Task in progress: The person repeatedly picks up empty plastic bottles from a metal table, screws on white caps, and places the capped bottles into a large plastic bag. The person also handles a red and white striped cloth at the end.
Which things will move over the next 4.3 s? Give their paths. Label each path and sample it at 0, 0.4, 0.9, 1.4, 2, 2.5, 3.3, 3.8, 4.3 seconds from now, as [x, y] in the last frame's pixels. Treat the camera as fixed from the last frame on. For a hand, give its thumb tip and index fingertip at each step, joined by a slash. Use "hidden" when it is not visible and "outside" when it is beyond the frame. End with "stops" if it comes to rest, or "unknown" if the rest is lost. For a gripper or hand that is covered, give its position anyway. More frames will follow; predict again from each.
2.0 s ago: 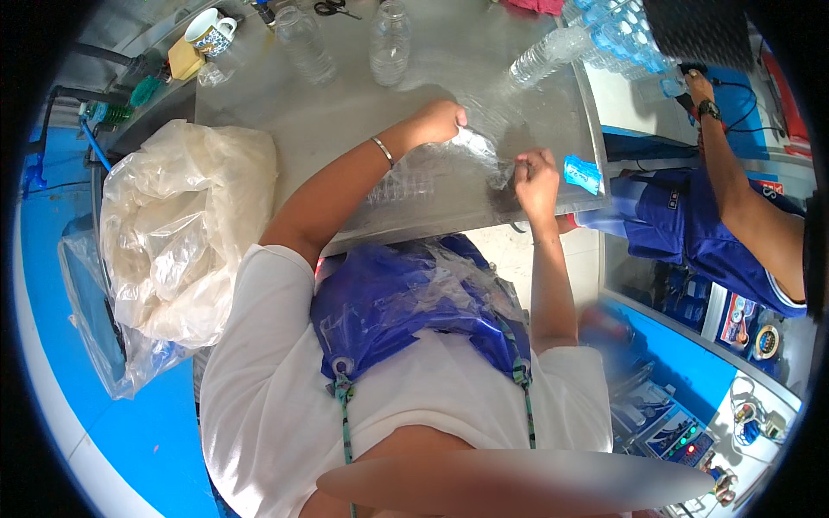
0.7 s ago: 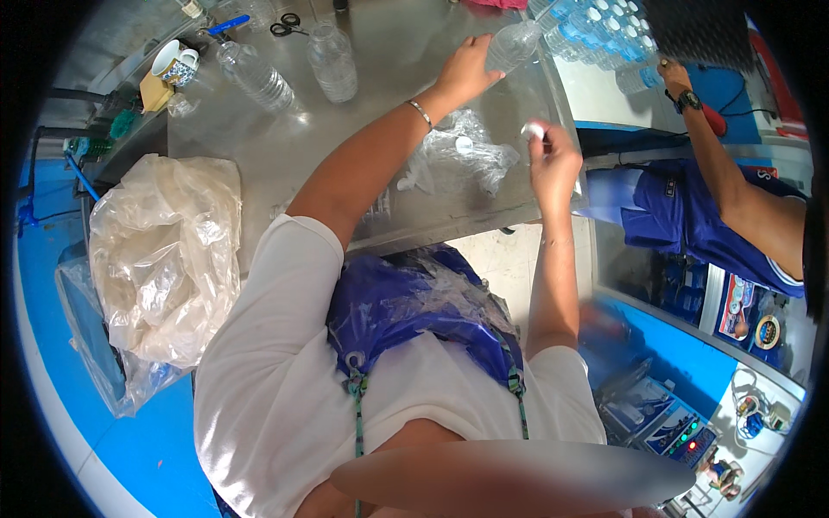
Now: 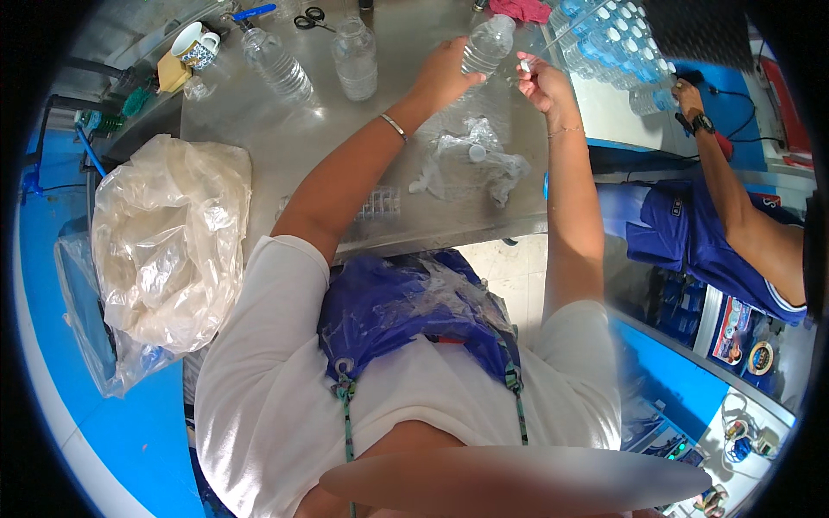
clear plastic bottle: [484, 49] [533, 60] [532, 61] [465, 49] [448, 48] stops
clear plastic bottle: [278, 67] [278, 67] [278, 67] [278, 67] [278, 67] [278, 67] [529, 63] [537, 57] [481, 85]
white bottle cap: [525, 66] [551, 81] [563, 44] [478, 21] [465, 12] stops
white bottle cap: [477, 153] [477, 153] [477, 153] [477, 153] [524, 77] [527, 62] [559, 84] [579, 48] [502, 57]
left hand: [482, 77]/[468, 41] [519, 85]/[508, 46] [518, 87]/[510, 51] [466, 76]/[450, 40] [456, 141]/[442, 116] [289, 87]/[254, 79] [522, 100]/[500, 67] [524, 92]/[505, 59] [483, 115]/[463, 74]
right hand: [526, 61]/[516, 54] [553, 80]/[548, 65] [559, 50]/[572, 36] [496, 108]/[486, 97] [524, 73]/[518, 66] [528, 59]/[520, 50] [548, 88]/[553, 76] [581, 53]/[584, 39] [508, 45]/[507, 24]

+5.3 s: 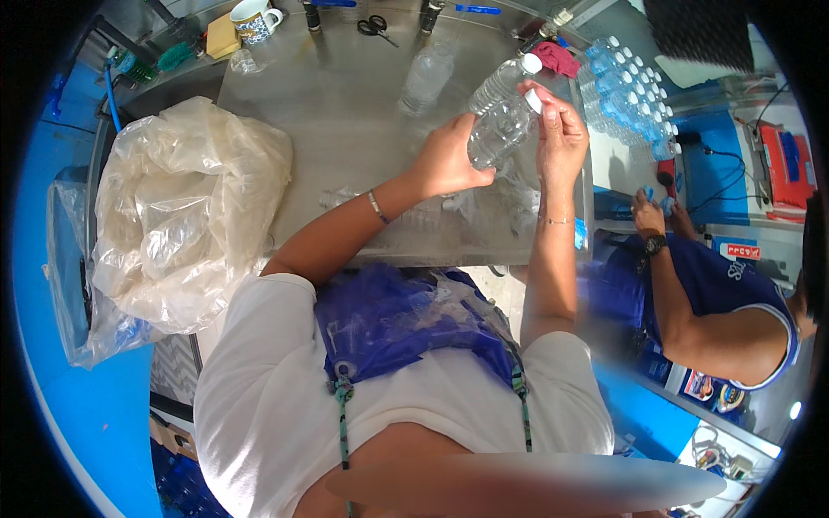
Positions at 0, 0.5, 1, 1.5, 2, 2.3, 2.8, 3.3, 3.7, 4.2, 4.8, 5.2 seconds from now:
clear plastic bottle: [499, 85] [499, 85] [499, 85] [499, 85] [499, 85] [557, 143] [526, 190] [430, 210] [458, 167] [562, 160] [579, 167] hidden
clear plastic bottle: [499, 132] [440, 213] [471, 179] [518, 149] [508, 114] [503, 87] [500, 93] [500, 93] [500, 93] [500, 93] [566, 127] [558, 129]
white bottle cap: [531, 63] [531, 63] hidden hidden hidden [599, 134] [596, 136] [512, 157] [510, 146] [608, 155] hidden hidden
white bottle cap: [534, 100] [535, 143] [521, 166] [562, 137] [542, 100] [527, 66] [530, 70] [530, 70] [530, 70] [530, 70] [595, 118] [595, 116]
small clear plastic bag: [505, 201] [505, 201] [505, 201] [505, 201] [505, 201] [505, 201] [505, 201] [505, 201] [505, 201] [505, 201] [505, 201] [480, 187]
left hand: [492, 171]/[479, 126] [443, 220]/[472, 219] [452, 212]/[444, 169] [505, 175]/[492, 130] [500, 140]/[482, 99] [510, 113]/[486, 74] [529, 212]/[534, 176] [418, 252]/[450, 212] [430, 208]/[430, 150] [500, 141]/[474, 84] [546, 148]/[544, 112] [428, 92]/[411, 55]
right hand: [547, 105]/[537, 90] [537, 144]/[528, 121] [527, 134]/[515, 148] [553, 131]/[553, 126] [561, 123]/[571, 102] [576, 128]/[583, 116] [609, 147]/[595, 123] [505, 141]/[496, 135] [519, 122]/[498, 137] [596, 136]/[605, 143] [586, 160]/[602, 152] [492, 191]/[492, 182]

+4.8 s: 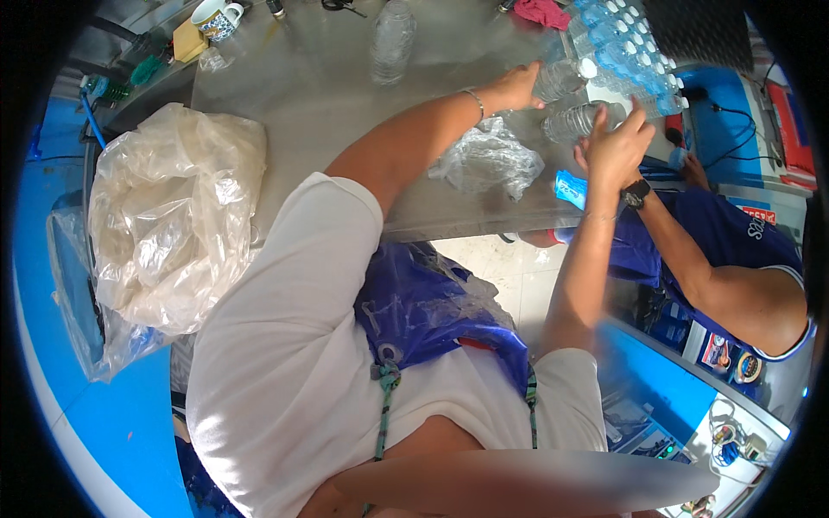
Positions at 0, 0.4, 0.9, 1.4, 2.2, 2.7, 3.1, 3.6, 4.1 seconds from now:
clear plastic bottle: [391, 43] [390, 37] [384, 37] [390, 34] [295, 81] [285, 90] stops
clear plastic bottle: [378, 172] [378, 172] [378, 172] [381, 78] [324, 54] [302, 100] [322, 109] [366, 62] [357, 47]
small clear plastic bag: [488, 159] [467, 151] [429, 49] stops
left hand: [540, 105]/[534, 67] [398, 58]/[374, 23] [402, 69]/[374, 32] [398, 71]/[372, 31] [327, 100]/[292, 69] [403, 114]/[381, 62] [411, 107]/[417, 65] [419, 82]/[396, 38] [382, 126]/[381, 99]
right hand: [583, 114]/[599, 105] [485, 155]/[483, 145] [410, 152]/[387, 111] [418, 85]/[455, 56] [399, 21]/outside [418, 89]/[436, 35] [462, 98]/[447, 104] [448, 68]/[473, 31] [398, 29]/[431, 0]

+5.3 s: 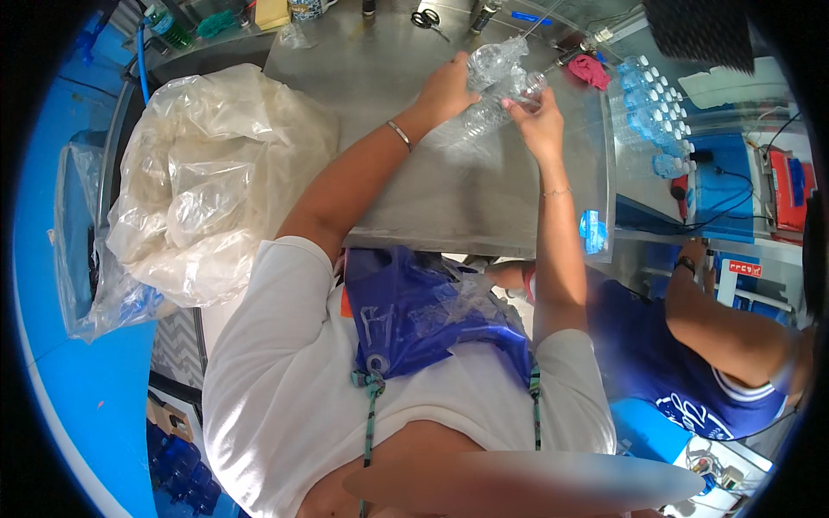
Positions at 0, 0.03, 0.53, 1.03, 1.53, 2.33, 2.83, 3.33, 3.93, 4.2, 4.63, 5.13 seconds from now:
clear plastic bottle: [492, 65] [492, 65] [398, 55] [422, 63] [402, 68] stops
clear plastic bottle: [500, 107] [499, 104] [495, 77] [480, 79] stops
large translucent plastic bag: [218, 179] [218, 179] [218, 179] [218, 179] [219, 184] [184, 203] [176, 199] [140, 182] [88, 225] [48, 216] [80, 163] [74, 169]
left hand: [479, 98]/[465, 65] [477, 96]/[462, 63] [408, 85]/[384, 56] [419, 106]/[397, 62] [157, 180]/[135, 149] [157, 242]/[123, 231] [196, 236]/[172, 213] [114, 224]/[93, 215] [103, 197]/[93, 195] unknown
right hand: [503, 105]/[532, 86] [499, 100]/[528, 83] [484, 68]/[524, 65] [435, 111]/[460, 85] [218, 173]/[198, 153] [225, 225]/[196, 202] [221, 217]/[211, 175] [180, 154]/[182, 131] [174, 146]/[164, 123] [262, 150]/[254, 139] [302, 172]/[292, 160] [343, 218]/[336, 195]

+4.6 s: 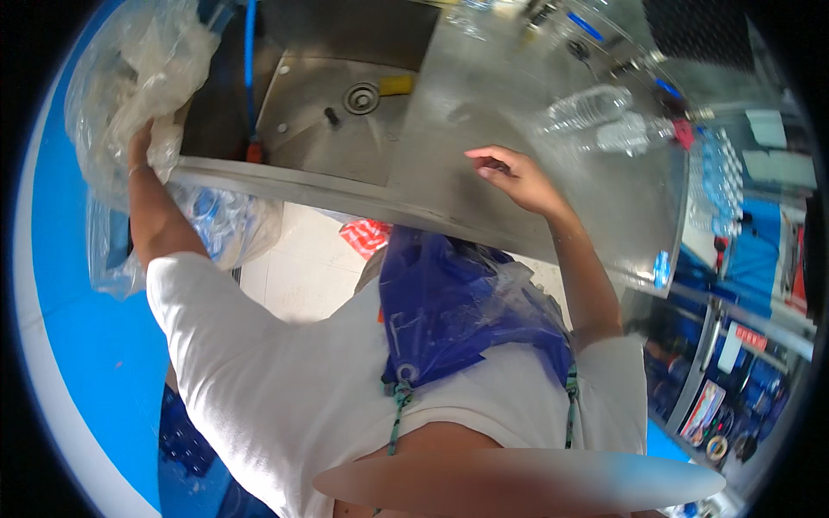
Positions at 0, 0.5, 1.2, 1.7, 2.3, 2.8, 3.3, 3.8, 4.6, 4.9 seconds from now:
small clear plastic bag: [628, 137] [628, 137] [628, 137] [628, 137] [628, 137] [614, 180] [513, 104] [467, 28] [470, 38] [470, 38]
left hand: [149, 114]/[140, 110] [365, 178]/[371, 150] [454, 221]/[469, 185] [498, 210]/[520, 185] [541, 229]/[554, 206] [557, 204]/[566, 159] [516, 47]/[520, 41] [465, 48]/[465, 19] [493, 168]/[503, 154] [525, 185]/[535, 169]
right hand: [483, 174]/[470, 157] [506, 227]/[502, 203] [581, 307]/[592, 291] [576, 318]/[587, 305] [610, 154]/[624, 138] [578, 185]/[577, 180] [574, 197]/[574, 173] [568, 233]/[568, 212] [584, 236]/[609, 211] [631, 253]/[657, 244]

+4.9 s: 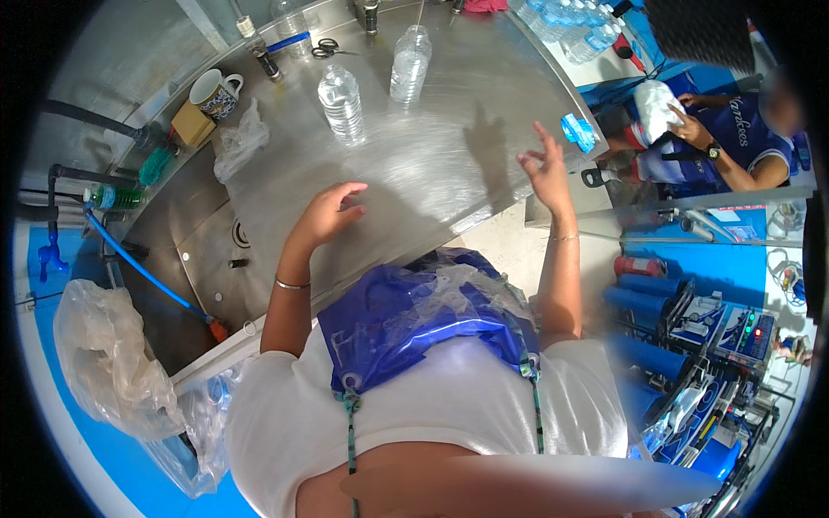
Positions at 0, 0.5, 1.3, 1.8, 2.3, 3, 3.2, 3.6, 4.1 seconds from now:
bag of white caps: [657, 109] [583, 133] [475, 154] [437, 165] [358, 217] [307, 249] stops
white bottle cap: hidden hidden hidden hidden hidden [312, 239] [310, 229] [298, 225] [304, 197]
left hand: [362, 211]/[363, 187] [428, 202]/[437, 177] [481, 160]/[488, 139] [443, 167]/[437, 164] [347, 220]/[336, 221] [290, 246]/[280, 251] [284, 251]/[277, 248] [266, 260]/[265, 255] [259, 270]/[259, 264]
right hand: [522, 158]/[540, 124] [566, 119]/[573, 107] [498, 148]/[497, 129] [448, 169]/[449, 164] [387, 213]/[390, 210] [320, 239]/[310, 235] [314, 233]/[307, 225] [301, 230]/[295, 222] [307, 199]/[305, 191]

